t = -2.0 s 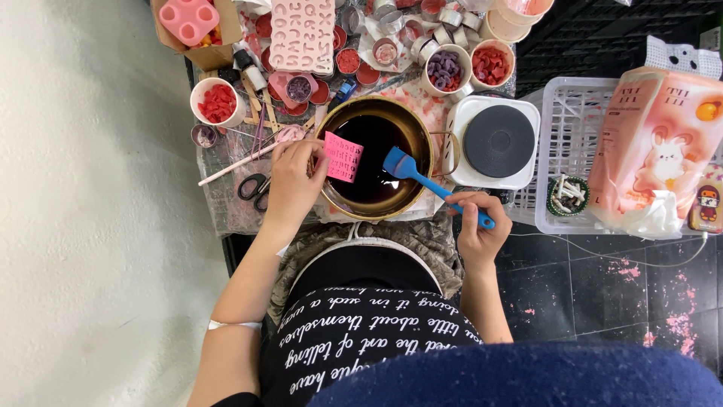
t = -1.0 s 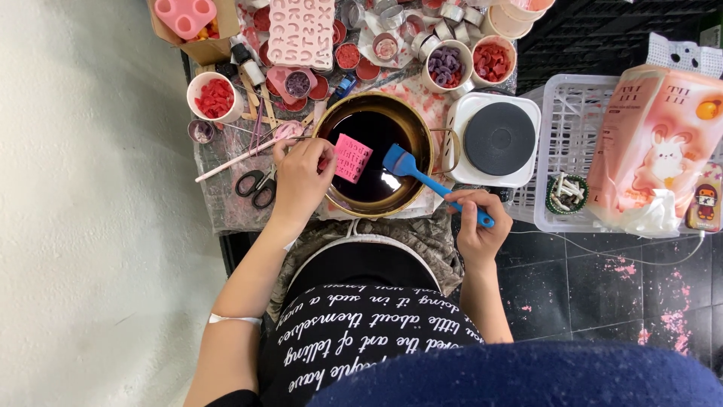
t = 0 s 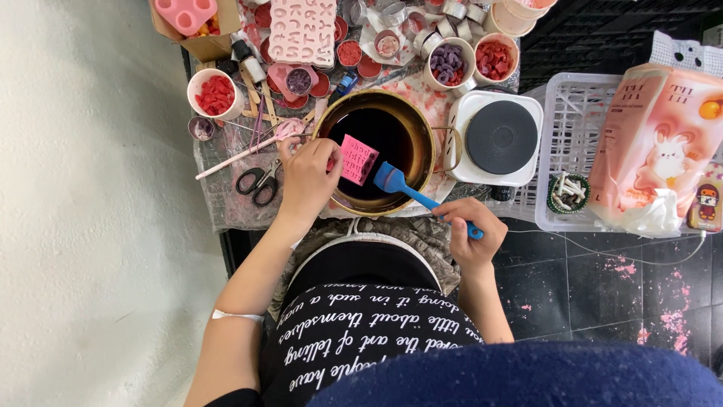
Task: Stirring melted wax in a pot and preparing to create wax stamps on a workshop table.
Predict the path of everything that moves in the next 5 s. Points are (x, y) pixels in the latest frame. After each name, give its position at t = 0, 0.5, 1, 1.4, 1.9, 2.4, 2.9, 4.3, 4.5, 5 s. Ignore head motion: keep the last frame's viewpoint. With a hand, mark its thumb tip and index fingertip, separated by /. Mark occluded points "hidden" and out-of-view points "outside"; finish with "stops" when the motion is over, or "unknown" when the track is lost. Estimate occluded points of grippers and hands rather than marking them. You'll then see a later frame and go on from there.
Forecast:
blue silicone spatula: (426, 201) (428, 202) (431, 204) (427, 203) (429, 206) (430, 208) (428, 206) (440, 206) stops
left hand: (340, 156)/(334, 160) (339, 155)/(335, 159) (337, 155)/(334, 159) (337, 156)/(334, 159) (336, 154)/(335, 156) (337, 153)/(334, 154) (335, 155)/(332, 158) (301, 148)/(290, 147) (298, 172)/(287, 152) (312, 162)/(296, 145)
right hand: (454, 212)/(448, 215) (457, 214)/(451, 217) (461, 214)/(454, 219) (457, 211)/(452, 218) (459, 214)/(453, 220) (463, 217)/(455, 223) (459, 214)/(452, 221) (479, 213)/(466, 219) (470, 212)/(461, 220) (471, 215)/(462, 221)

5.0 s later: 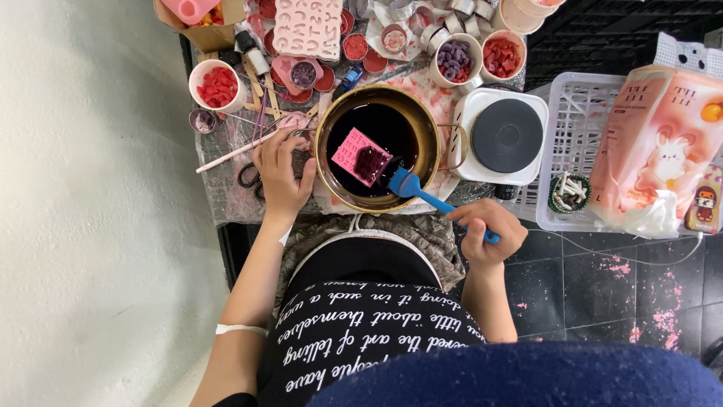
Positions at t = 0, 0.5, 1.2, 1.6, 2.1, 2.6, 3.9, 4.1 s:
right hand: (476, 213)/(467, 219) (477, 215)/(467, 222) (476, 215)/(465, 222) (478, 213)/(466, 220) (477, 210)/(465, 217) (472, 210)/(464, 218) (463, 206)/(458, 214) (475, 203)/(466, 213)

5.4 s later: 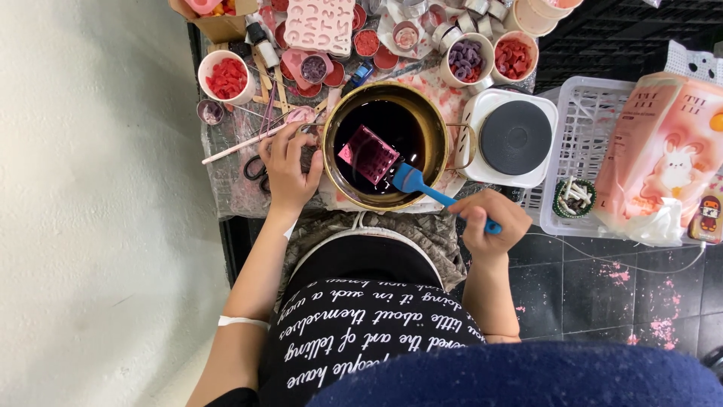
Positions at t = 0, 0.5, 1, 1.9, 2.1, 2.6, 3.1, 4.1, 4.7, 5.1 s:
small pink silicone alphabet mold: (369, 155) (369, 155) (369, 155) (369, 155) (369, 155) (369, 155) (369, 155) (375, 152) (382, 148) (381, 149)
blue silicone spatula: (445, 199) (442, 201) (441, 198) (448, 197) (441, 197) (441, 194) (441, 196) (423, 194) (429, 188) (434, 187)
right hand: (475, 201)/(466, 213) (470, 200)/(462, 213) (468, 198)/(462, 212) (485, 191)/(470, 205) (470, 193)/(463, 209) (461, 190)/(452, 201) (462, 194)/(457, 206) (444, 198)/(442, 201) (459, 195)/(452, 198) (467, 194)/(458, 197)

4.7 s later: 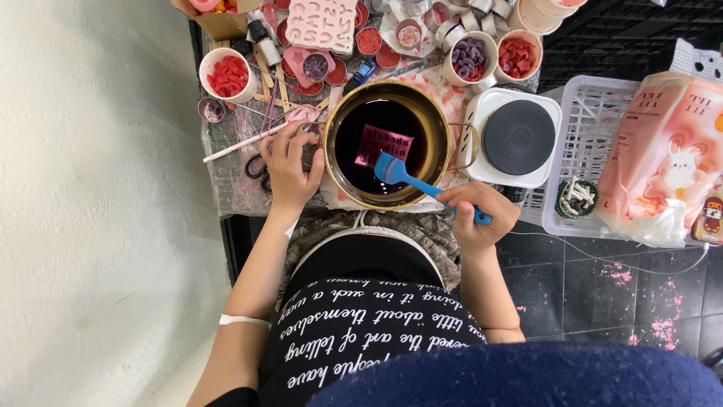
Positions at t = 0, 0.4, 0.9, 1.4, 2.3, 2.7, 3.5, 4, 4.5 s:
small pink silicone alphabet mold: (384, 148) (383, 149) (378, 150) (377, 149) (362, 144) (359, 140) (370, 141) stops
blue silicone spatula: (430, 190) (436, 189) (452, 191) (459, 182) (432, 182) (416, 180) (464, 186) (436, 164) (428, 165)
black-handled scissors: (258, 171) (258, 171) (258, 171) (258, 171) (258, 171) (272, 156) (254, 138) (246, 130) (246, 130)
pink spatula with long white handle: (259, 137) (259, 137) (259, 137) (259, 137) (259, 137) (262, 133) (270, 112) (258, 121) (258, 121)
left hand: (322, 150)/(311, 139) (322, 150)/(311, 140) (322, 149)/(312, 140) (323, 150)/(312, 139) (292, 155)/(282, 127) (286, 166)/(253, 120) (270, 129)/(269, 113) (300, 144)/(293, 123) (301, 144)/(293, 125)
right hand: (461, 198)/(454, 200) (470, 197)/(460, 199) (495, 197)/(479, 204) (515, 191)/(488, 197) (483, 204)/(462, 202) (452, 200)/(444, 198) (513, 209)/(509, 193) (478, 195)/(462, 176) (460, 195)/(447, 178)

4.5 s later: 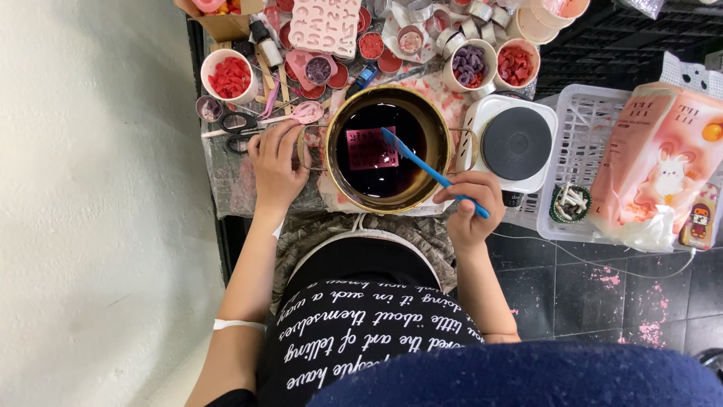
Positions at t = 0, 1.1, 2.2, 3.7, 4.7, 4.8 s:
right hand: (466, 205)/(452, 186) (464, 206)/(451, 186) (468, 208)/(458, 193) (456, 206)/(447, 196) (447, 206)/(445, 192) (437, 204)/(436, 194)

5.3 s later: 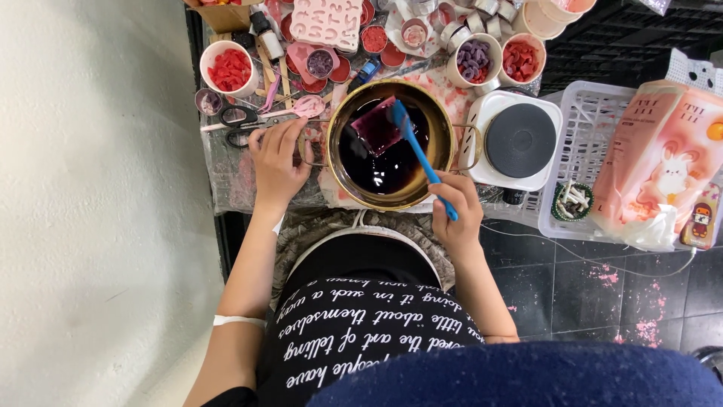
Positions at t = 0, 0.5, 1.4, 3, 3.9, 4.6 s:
small pink silicone alphabet mold: (380, 127) (376, 143) (377, 144) (387, 143) stops
blue silicone spatula: (425, 163) (446, 170) (463, 129) (440, 128) (464, 113) (436, 136)
right hand: (434, 192)/(435, 184) (480, 202)/(473, 190) (505, 114)/(495, 118) (475, 107)/(465, 110) (494, 103)/(486, 104) (445, 139)/(450, 139)

